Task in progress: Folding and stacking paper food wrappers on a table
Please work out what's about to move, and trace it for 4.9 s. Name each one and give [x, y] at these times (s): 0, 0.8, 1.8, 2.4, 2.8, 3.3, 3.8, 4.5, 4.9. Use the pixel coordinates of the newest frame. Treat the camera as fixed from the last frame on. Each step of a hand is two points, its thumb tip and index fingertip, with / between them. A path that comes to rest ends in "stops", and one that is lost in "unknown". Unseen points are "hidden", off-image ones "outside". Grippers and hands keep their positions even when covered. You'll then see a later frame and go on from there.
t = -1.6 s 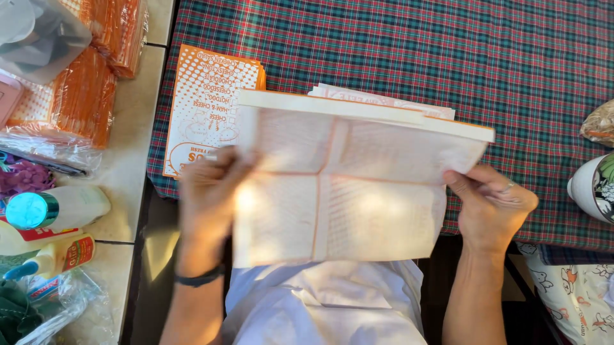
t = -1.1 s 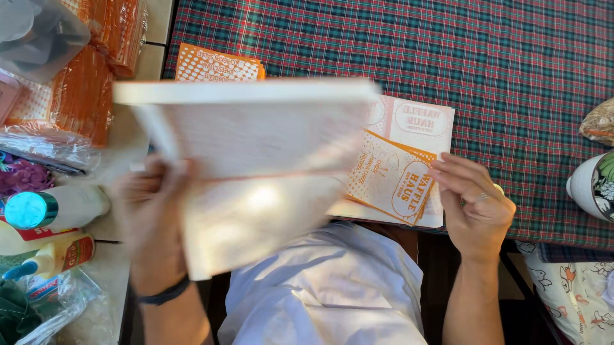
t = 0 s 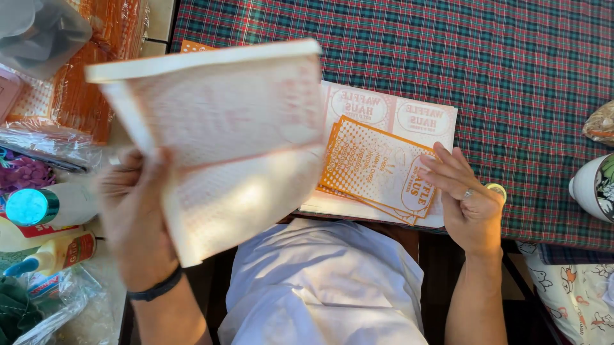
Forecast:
bunch of folded orange-and-white waffle wrappers: [230, 153] [222, 145] [324, 173] [238, 145] [286, 161] [342, 179] [192, 135] [407, 172] [399, 168]
folded waffle wrapper: hidden hidden hidden [407, 178] [391, 186] hidden hidden hidden hidden
folded waffle wrapper: hidden hidden hidden hidden hidden hidden [396, 185] [392, 213] [392, 213]
left hand: [174, 153]/[161, 166] [162, 143]/[152, 152] [261, 155]/[264, 152] [167, 142]/[168, 144] [205, 156]/[204, 156] [281, 164]/[284, 162] [125, 152]/[117, 150] [381, 171]/[376, 154] [364, 164]/[385, 149]
right hand: [442, 178]/[422, 178] [470, 182]/[466, 178] [401, 157]/[409, 139] [467, 175]/[475, 168] [430, 184]/[427, 173] [415, 180]/[438, 159] [456, 171]/[454, 177] [485, 162]/[483, 155] [431, 181]/[442, 150]

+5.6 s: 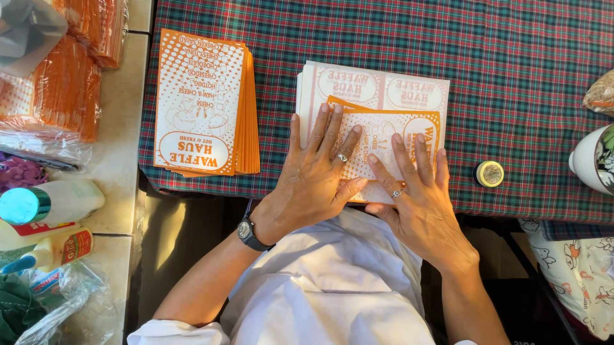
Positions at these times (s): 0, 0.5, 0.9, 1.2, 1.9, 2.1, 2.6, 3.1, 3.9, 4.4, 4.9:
bunch of folded orange-and-white waffle wrappers: [384, 153] [382, 154] [377, 154] [368, 154] [371, 148] [371, 148] [371, 148] hidden hidden hidden hidden
bunch of folded orange-and-white waffle wrappers: [200, 103] [200, 103] [200, 103] [200, 103] [188, 109] [185, 118] [138, 130] [360, 128] [365, 171] [352, 181] [205, 148]
folded waffle wrapper: hidden hidden hidden hidden hidden hidden hidden hidden hidden [373, 182] [377, 151]
left hand: [366, 181]/[361, 128] [365, 176]/[363, 129] [362, 184]/[362, 129] [367, 180]/[341, 117] [254, 89]/[219, 48] [225, 84]/[208, 59] [24, 112]/[16, 95] [277, 150]/[276, 142] [318, 184]/[310, 147] [282, 153]/[283, 161] [116, 137]/[115, 145]
right hand: [367, 209]/[371, 161] [370, 199]/[362, 177] [363, 159]/[374, 117] [359, 166]/[381, 117] [384, 171]/[419, 114] [394, 174]/[426, 115] [375, 185]/[390, 128] [410, 175]/[442, 142] [485, 163]/[461, 145] [430, 162]/[447, 144] [444, 151]/[428, 158]

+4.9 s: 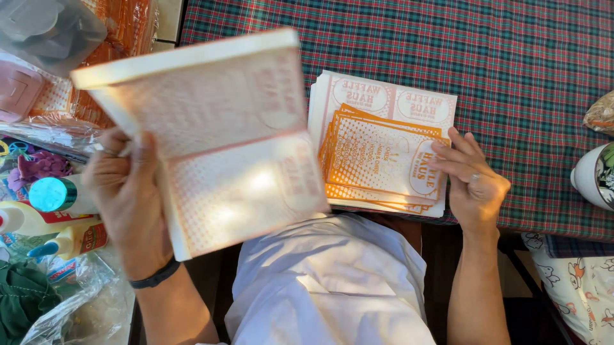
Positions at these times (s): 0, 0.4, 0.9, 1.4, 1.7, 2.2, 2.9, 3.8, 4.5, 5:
bunch of folded orange-and-white waffle wrappers: [225, 149] [358, 181] [352, 180] [248, 153] [347, 174] [322, 164] [349, 177] [322, 173] [223, 138] [230, 140]
folded waffle wrapper: hidden hidden [368, 184] [387, 146] hidden hidden hidden hidden hidden hidden
folded waffle wrapper: hidden hidden hidden hidden hidden hidden hidden hidden [411, 179] [373, 160]
left hand: [149, 134]/[147, 141] [296, 154]/[300, 158] [287, 151]/[288, 158] [175, 136]/[173, 139] [287, 149]/[293, 153] [249, 142]/[239, 158] [288, 153]/[293, 155] [247, 147]/[242, 151] [151, 132]/[152, 138] [148, 133]/[153, 134]
right hand: [450, 160]/[435, 167] [428, 167]/[447, 155] [429, 170]/[447, 155] [444, 161]/[440, 166] [420, 182]/[433, 153] [451, 160]/[469, 154] [413, 180]/[432, 168] [430, 174]/[431, 153] [475, 159]/[507, 148] [378, 165]/[386, 128]

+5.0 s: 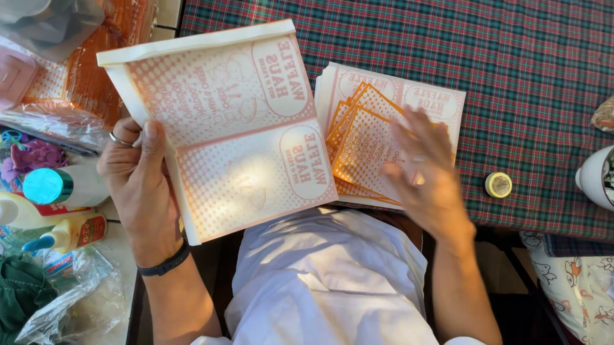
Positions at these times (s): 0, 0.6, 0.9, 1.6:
bunch of folded orange-and-white waffle wrappers: [235, 132] [290, 151] [335, 161] [213, 123]
folded waffle wrapper: [382, 156] [415, 161] hidden hidden
left hand: [152, 124]/[156, 125] [206, 129]/[211, 125] [266, 137]/[273, 129] [125, 123]/[125, 123]
right hand: [387, 162]/[396, 124] [356, 157]/[371, 94] [394, 156]/[413, 137] [469, 143]/[454, 157]

